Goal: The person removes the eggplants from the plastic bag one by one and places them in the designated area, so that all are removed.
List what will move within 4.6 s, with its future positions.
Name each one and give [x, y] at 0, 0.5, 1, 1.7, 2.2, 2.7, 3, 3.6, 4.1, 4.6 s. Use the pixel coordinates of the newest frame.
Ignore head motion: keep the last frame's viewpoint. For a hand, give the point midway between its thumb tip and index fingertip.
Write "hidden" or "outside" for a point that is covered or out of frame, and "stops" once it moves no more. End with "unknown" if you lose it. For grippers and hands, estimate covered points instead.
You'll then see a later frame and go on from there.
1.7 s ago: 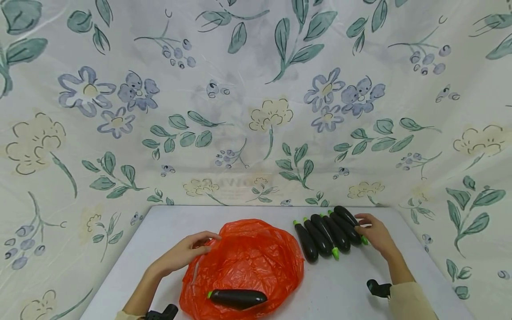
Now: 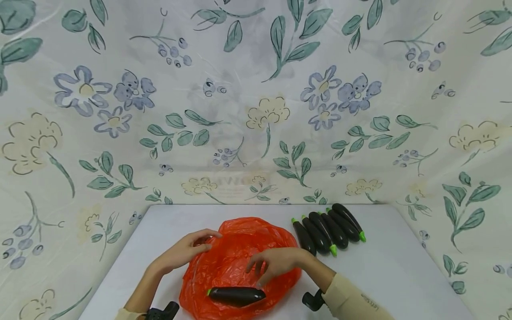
dark purple eggplant with green stem: [236, 295] [236, 296] [236, 293] [241, 276] [260, 253] [283, 232] [297, 226] [326, 216] [346, 206] [360, 215]
right hand: [241, 276] [240, 288] [241, 283] [249, 269] [266, 250] [286, 232] [298, 228] [323, 220] [342, 214] [358, 222]

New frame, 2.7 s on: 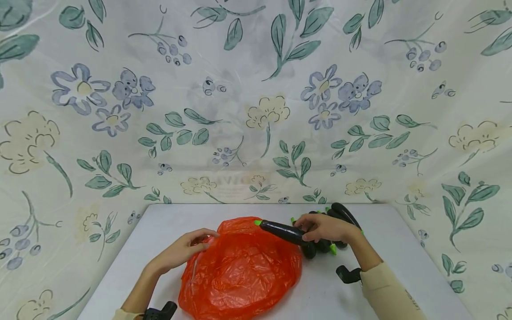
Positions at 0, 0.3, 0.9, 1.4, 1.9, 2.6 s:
dark purple eggplant with green stem: [283, 232] [297, 225] [325, 215] [346, 206] [360, 214] [358, 218]
right hand: [285, 232] [298, 227] [323, 219] [342, 214] [357, 221] [356, 225]

